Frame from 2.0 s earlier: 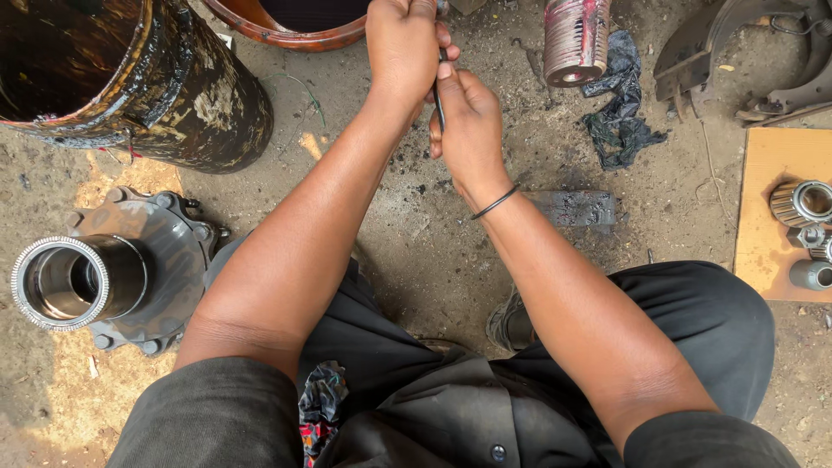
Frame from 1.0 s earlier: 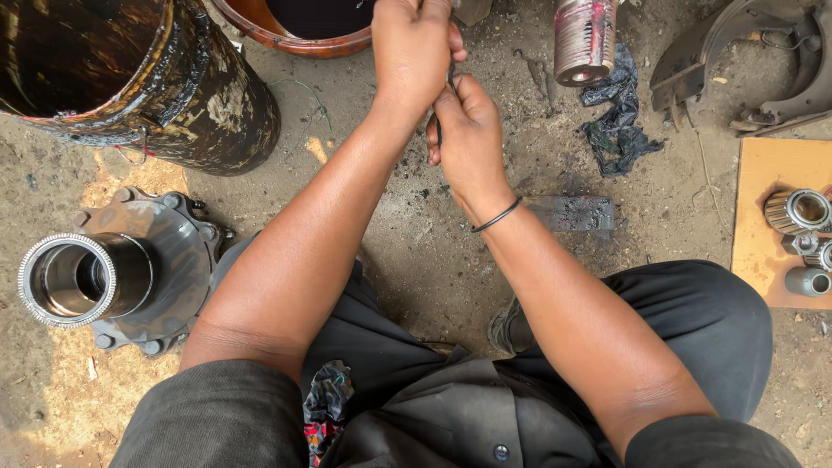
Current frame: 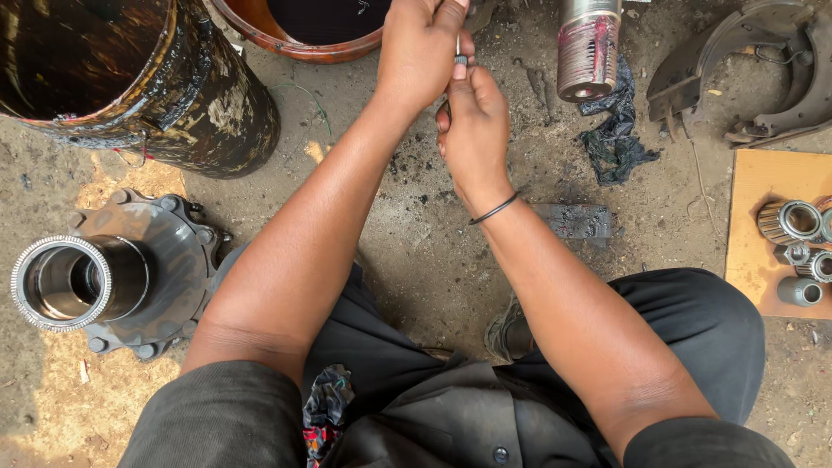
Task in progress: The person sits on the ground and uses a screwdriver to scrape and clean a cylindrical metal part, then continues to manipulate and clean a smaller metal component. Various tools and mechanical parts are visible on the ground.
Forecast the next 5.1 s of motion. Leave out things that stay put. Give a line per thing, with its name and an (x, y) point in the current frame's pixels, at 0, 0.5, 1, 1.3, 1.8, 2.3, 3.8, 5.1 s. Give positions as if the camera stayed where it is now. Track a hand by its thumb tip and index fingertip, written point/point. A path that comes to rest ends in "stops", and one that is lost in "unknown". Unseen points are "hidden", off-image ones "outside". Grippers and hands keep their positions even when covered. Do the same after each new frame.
black-handled screwdriver: (460, 62) (455, 97) (464, 104) (455, 94) (445, 91) (433, 83) (450, 108) (490, 39)
left hand: outside/(464, 19) outside/(459, 15) outside/(483, 28) outside/(461, 10) outside/(449, 15) outside/(448, 13) outside/(454, 24) outside/(475, 22)
right hand: (458, 67)/(442, 90) (458, 56)/(437, 71) (474, 62)/(454, 79) (462, 56)/(447, 82) (453, 49)/(437, 80) (442, 33)/(422, 66) (457, 76)/(435, 91) (485, 57)/(486, 25)

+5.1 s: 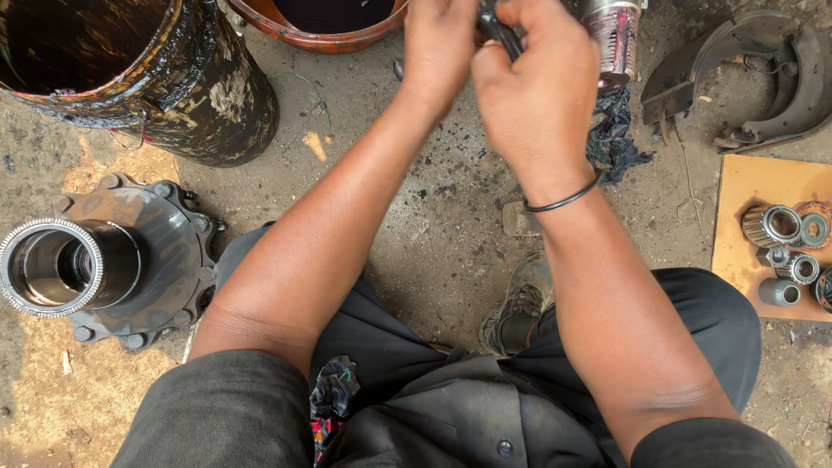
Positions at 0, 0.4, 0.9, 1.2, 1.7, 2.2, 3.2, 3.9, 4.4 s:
black-handled screwdriver: (497, 29) (497, 23) (495, 15) (495, 18) (489, 31) (482, 30) (496, 28) (474, 14) (495, 27)
right hand: (496, 44)/(499, 11) (492, 35)/(486, 13) (493, 27)/(488, 0) (494, 35)/(481, 8) (475, 32)/(475, 0) (482, 53)/(476, 21) (477, 50)/(474, 20) (470, 48)/(464, 13) (470, 41)/(466, 6)

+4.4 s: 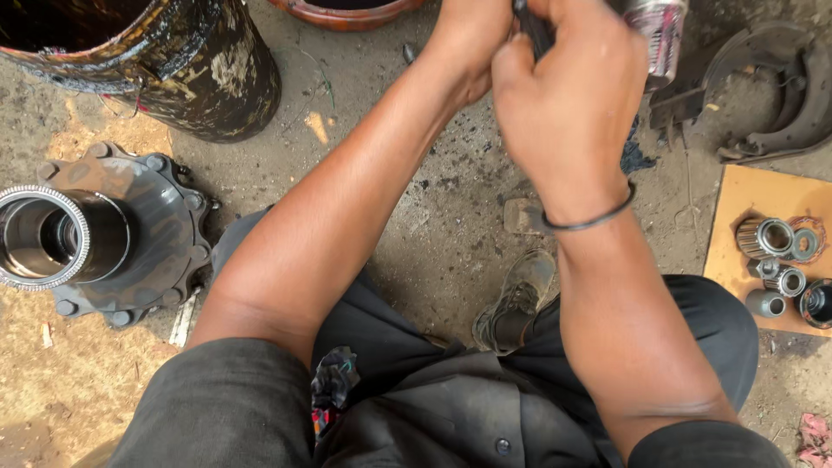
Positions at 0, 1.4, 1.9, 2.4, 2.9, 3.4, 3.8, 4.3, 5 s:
black-handled screwdriver: (530, 23) (537, 34) (506, 42) (527, 33) (527, 41) (513, 40) (527, 30) (527, 31) (517, 29)
right hand: (512, 35)/outside (511, 40)/(518, 6) (515, 55)/(514, 17) (519, 56)/(524, 18) (517, 57)/(519, 22) (515, 49)/(510, 2) (517, 48)/(509, 13) (511, 48)/(510, 7) (519, 53)/(513, 13)

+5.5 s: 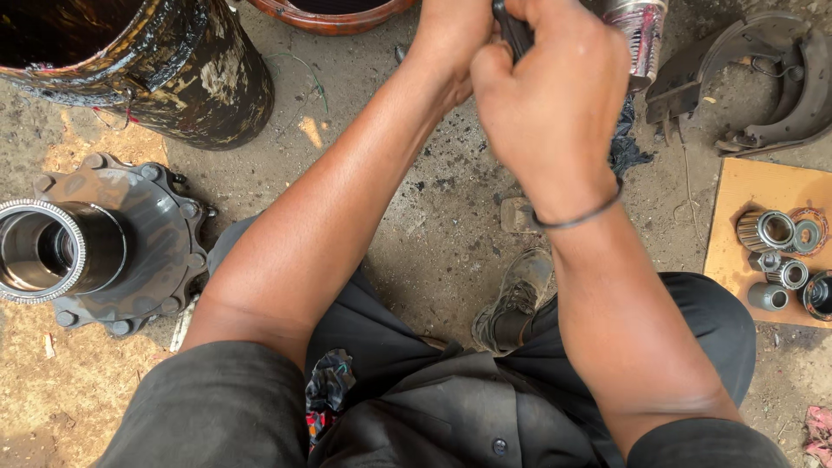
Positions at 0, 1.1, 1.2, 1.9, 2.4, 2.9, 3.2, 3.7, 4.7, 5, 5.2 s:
black-handled screwdriver: (511, 26) (504, 33) (517, 26) (506, 28) (506, 26) (505, 31) (495, 33) (493, 47) (499, 62) (486, 36) (513, 81)
left hand: outside/(504, 2) outside outside outside/(504, 0) outside outside/(503, 13) outside/(501, 10) outside/(486, 11) outside/(485, 26) outside/(488, 16) outside/(485, 18)
right hand: (501, 51)/(497, 9) (499, 45)/outside (500, 35)/(502, 1) (504, 47)/(498, 24) (501, 39)/(496, 27) (512, 59)/(508, 34) (504, 52)/(499, 32) (496, 56)/(493, 37) (495, 75)/(490, 55) (486, 51)/(484, 28) (499, 73)/(500, 47)

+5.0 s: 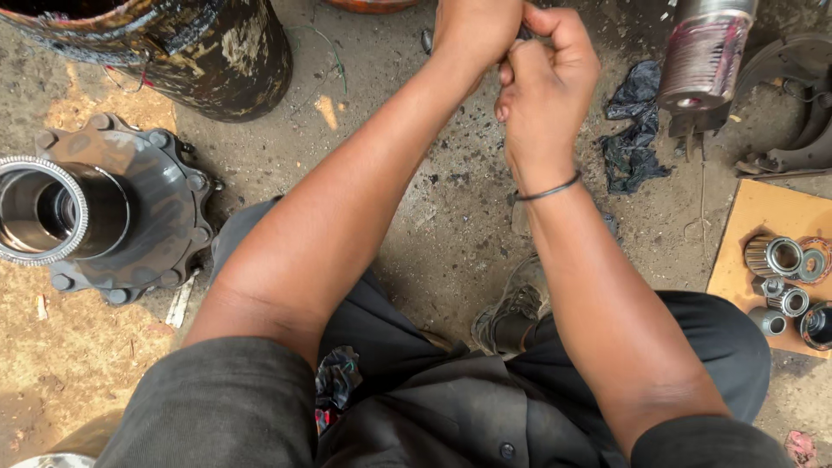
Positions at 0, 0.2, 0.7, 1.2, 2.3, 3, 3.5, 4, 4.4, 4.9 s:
black-handled screwdriver: (524, 32) (547, 83) (544, 74) (545, 83) (516, 85) (509, 52) (514, 48) (496, 58) (516, 54) (502, 75)
left hand: outside/(525, 10) outside/(523, 12) outside/(533, 20) outside outside/(526, 5) outside/(510, 5) outside outside/(510, 31) outside outside
right hand: (526, 51)/(526, 25) (537, 75)/(541, 47) (542, 92)/(544, 72) (531, 85)/(538, 68) (525, 102)/(526, 71) (495, 53)/(484, 45) (503, 53)/(484, 63) (498, 73)/(478, 90) (532, 44)/(501, 69) (529, 26)/(497, 47)

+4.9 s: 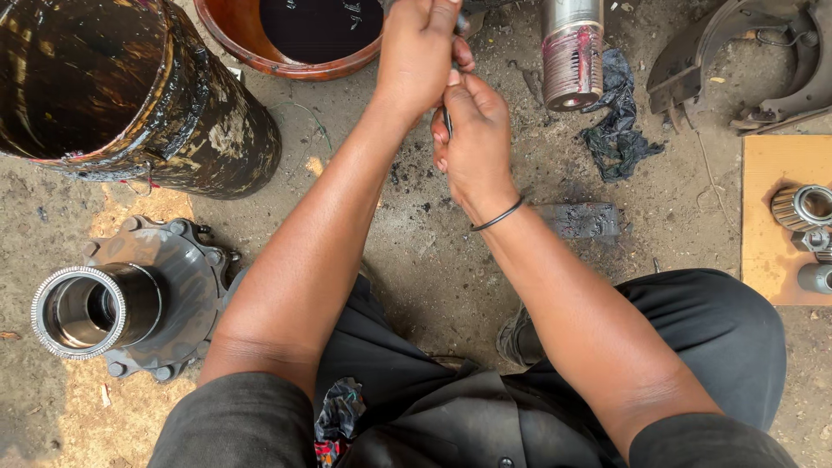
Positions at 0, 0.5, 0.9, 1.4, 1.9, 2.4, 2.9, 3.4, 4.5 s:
black-handled screwdriver: (449, 109) (441, 113) (439, 115) (451, 87) (459, 97) (447, 90) (454, 111) (447, 103) (436, 98)
left hand: outside/(460, 19) outside/(442, 40) (459, 3)/(452, 52) (448, 5)/(435, 44) outside/(440, 29) (447, 5)/(441, 32) (438, 11)/(433, 54) (448, 6)/(437, 35) (444, 10)/(434, 35)
right hand: (455, 67)/(434, 89) (447, 77)/(428, 96) (454, 80)/(439, 104) (468, 75)/(447, 111) (466, 75)/(447, 108) (464, 79)/(437, 111) (467, 87)/(449, 129) (465, 81)/(433, 123) (460, 73)/(425, 115)

